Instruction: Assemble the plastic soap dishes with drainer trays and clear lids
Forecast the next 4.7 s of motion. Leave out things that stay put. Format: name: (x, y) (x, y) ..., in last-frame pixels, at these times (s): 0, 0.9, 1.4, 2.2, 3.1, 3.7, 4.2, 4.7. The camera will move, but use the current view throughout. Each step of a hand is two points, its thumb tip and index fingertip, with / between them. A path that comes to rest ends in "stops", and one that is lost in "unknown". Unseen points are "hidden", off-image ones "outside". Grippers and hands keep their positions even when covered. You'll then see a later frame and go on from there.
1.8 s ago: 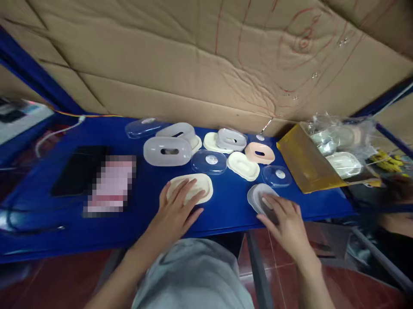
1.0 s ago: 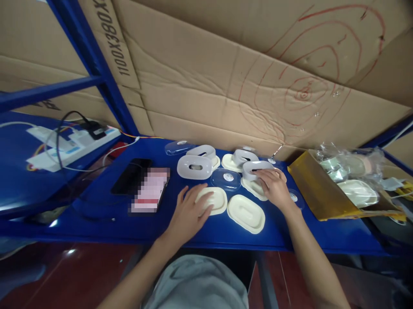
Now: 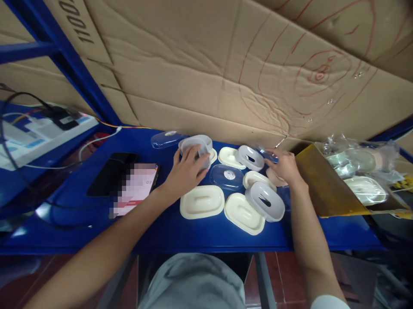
cream soap dish base: (202, 202) (207, 199) (207, 207) (194, 197) (208, 208) (208, 209) (194, 212) hidden
grey drainer tray: (265, 201) (264, 196) (263, 183) (263, 182) (261, 185) (262, 193) (213, 202) (207, 206)
grey drainer tray: (196, 148) (209, 150) stops
left hand: (205, 168)/(209, 155) (213, 205)/(219, 192) (200, 221)/(208, 207) (189, 212)/(193, 210) (199, 222)/(205, 200) (198, 222)/(202, 196) (199, 222)/(196, 192) (200, 226)/(206, 205)
right hand: (266, 157)/(264, 151) (265, 215)/(257, 202) (267, 201)/(255, 193) (247, 214)/(240, 197) (262, 196)/(255, 191) (251, 198)/(252, 186) (215, 224)/(203, 210) (224, 230)/(214, 214)

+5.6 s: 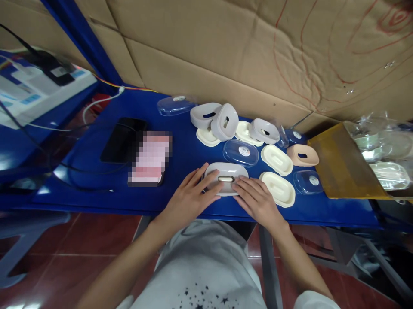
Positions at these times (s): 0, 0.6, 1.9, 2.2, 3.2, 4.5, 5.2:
cream soap dish base: (278, 189) (278, 189) (278, 189) (284, 191) (257, 185) hidden hidden
grey drainer tray: (226, 179) (220, 180) (218, 181) (217, 173) (213, 158) stops
peach drainer tray: (303, 155) (303, 155) (303, 155) (303, 155) (304, 154) (245, 190) (245, 191)
clear plastic lid: (241, 153) (240, 153) (221, 180) (218, 172) (213, 157) stops
clear plastic lid: (281, 136) (281, 136) (281, 136) (281, 136) (281, 136) (284, 136) (247, 188)
left hand: (216, 195)/(223, 187) (217, 194)/(213, 187) (217, 198)/(220, 171) (212, 186)/(214, 163) (227, 202)/(236, 193) (230, 203)/(237, 189) (230, 205)/(234, 174)
right hand: (237, 197)/(229, 187) (246, 170)/(244, 153) (230, 197)/(223, 179) (253, 201)/(256, 180) (300, 160)/(297, 156) (274, 139)/(286, 129) (258, 211)/(256, 195)

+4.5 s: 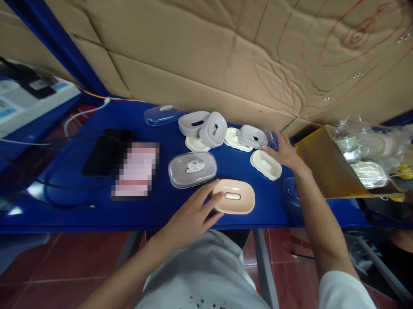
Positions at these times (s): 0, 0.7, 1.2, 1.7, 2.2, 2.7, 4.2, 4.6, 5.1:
cream soap dish base: (266, 164) (266, 164) (266, 164) (263, 181) (255, 195) (233, 192) hidden hidden hidden
grey drainer tray: (252, 136) (252, 136) (252, 136) (252, 136) (255, 136) (254, 192) (240, 204) (238, 207) (235, 206)
peach drainer tray: (233, 197) (233, 197) (231, 199) (226, 177) (219, 161) stops
clear plastic lid: (272, 140) (235, 194) (232, 197) (226, 176) (219, 159) stops
clear plastic lid: (292, 191) (292, 191) (292, 191) (292, 191) (292, 191) (292, 191) (282, 199) (244, 207) (240, 204)
left hand: (219, 211)/(226, 196) (220, 212)/(221, 181) (220, 212)/(226, 188) (215, 192)/(218, 179) (243, 206)/(248, 204) (235, 204)/(241, 184) (225, 218)/(231, 196) (225, 222)/(235, 202) (224, 226)/(228, 208)
right hand: (262, 143)/(273, 133) (248, 217)/(245, 200) (243, 218)/(238, 206) (262, 204)/(254, 195) (254, 149)/(256, 139) (258, 214)/(250, 201) (281, 212)/(285, 195) (246, 227)/(246, 209) (243, 230)/(247, 219)

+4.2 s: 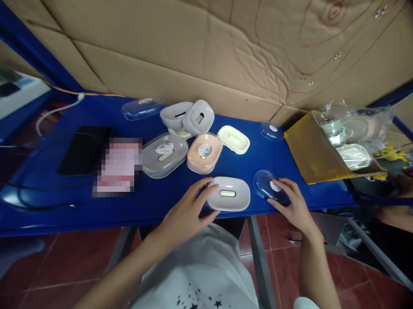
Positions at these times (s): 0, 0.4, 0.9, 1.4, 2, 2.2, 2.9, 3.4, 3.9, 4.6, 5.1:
clear plastic lid: (270, 186) (227, 195) (224, 195) (224, 194) (229, 194) (230, 195) (238, 191) (247, 187) (229, 191) (228, 191) (226, 190)
left hand: (214, 209)/(218, 187) (214, 212)/(221, 192) (212, 216)/(214, 198) (211, 217)/(214, 198) (216, 217)/(218, 184) (218, 214)/(221, 180) (223, 215)/(223, 174) (220, 212)/(229, 181) (218, 210)/(226, 190) (219, 208)/(225, 185) (217, 206)/(223, 184)
right hand: (271, 199)/(274, 182) (235, 216)/(233, 199) (232, 218)/(234, 208) (230, 218)/(235, 211) (236, 215)/(244, 212) (236, 218)/(242, 216) (246, 215)/(255, 210) (255, 212)/(264, 205) (236, 211)/(244, 208) (233, 209)/(235, 195) (232, 209)/(231, 194)

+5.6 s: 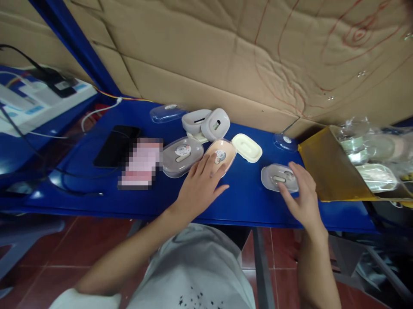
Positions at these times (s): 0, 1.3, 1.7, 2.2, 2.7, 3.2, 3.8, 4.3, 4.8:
cream soap dish base: (247, 148) (275, 138) (213, 187) (213, 192) (217, 191) hidden hidden hidden hidden
grey drainer tray: (216, 124) (216, 124) (216, 124) (217, 128) (239, 162) (216, 190) (216, 191) (219, 191) (224, 190)
grey drainer tray: (279, 179) (288, 178) stops
peach drainer tray: (221, 156) (242, 149) (262, 150) stops
clear plastic lid: (221, 155) (242, 148) (264, 149) stops
clear plastic lid: (281, 177) (290, 176) stops
clear plastic lid: (166, 112) (166, 112) (166, 112) (166, 112) (166, 112) (166, 112) (166, 112) (171, 115) (225, 188)
left hand: (226, 184)/(227, 165) (239, 172)/(250, 155) (209, 200)/(215, 194) (202, 206)/(210, 201) (204, 205)/(212, 201) (208, 204)/(215, 188) (198, 189)/(204, 176) (178, 124)/(168, 107) (213, 206)/(229, 182)
right hand: (279, 184)/(286, 165) (273, 151)/(271, 149) (221, 202)/(217, 201) (212, 145)/(213, 133) (232, 176)/(243, 175) (222, 213)/(218, 199) (225, 210)/(218, 198) (227, 208)/(226, 191) (231, 209)/(237, 192)

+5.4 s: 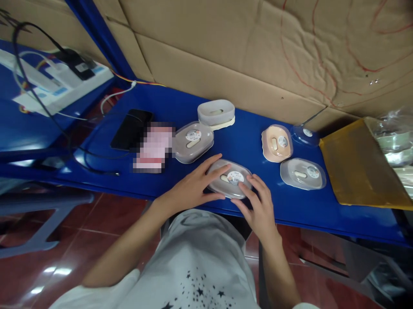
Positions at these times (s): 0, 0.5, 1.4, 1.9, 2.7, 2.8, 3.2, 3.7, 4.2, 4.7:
cream soap dish base: (221, 124) (221, 124) (240, 142) (244, 150) (242, 146) (243, 145) (230, 161) (216, 187) hidden hidden
grey drainer tray: (229, 179) (253, 176) (279, 170) stops
grey drainer tray: (216, 112) (216, 112) (239, 131) (245, 139) (241, 123) (237, 126) (237, 126) (237, 140) (219, 185) (223, 187)
clear plastic lid: (231, 178) (255, 174) (283, 169) stops
left hand: (224, 196)/(232, 165) (226, 154)/(233, 129) (233, 149)/(239, 126) (239, 154)/(242, 137) (243, 140)/(243, 127) (244, 156)/(245, 145) (223, 183)/(238, 178) (201, 202)/(209, 186) (207, 202)/(216, 181) (209, 201)/(217, 183)
right hand: (235, 200)/(238, 183) (252, 192)/(258, 184) (253, 192)/(251, 188) (252, 192)/(251, 187) (255, 191)/(254, 182) (262, 191)/(262, 182) (263, 165)/(250, 152) (242, 160)/(239, 153) (228, 208)/(219, 202) (317, 150)/(309, 143)

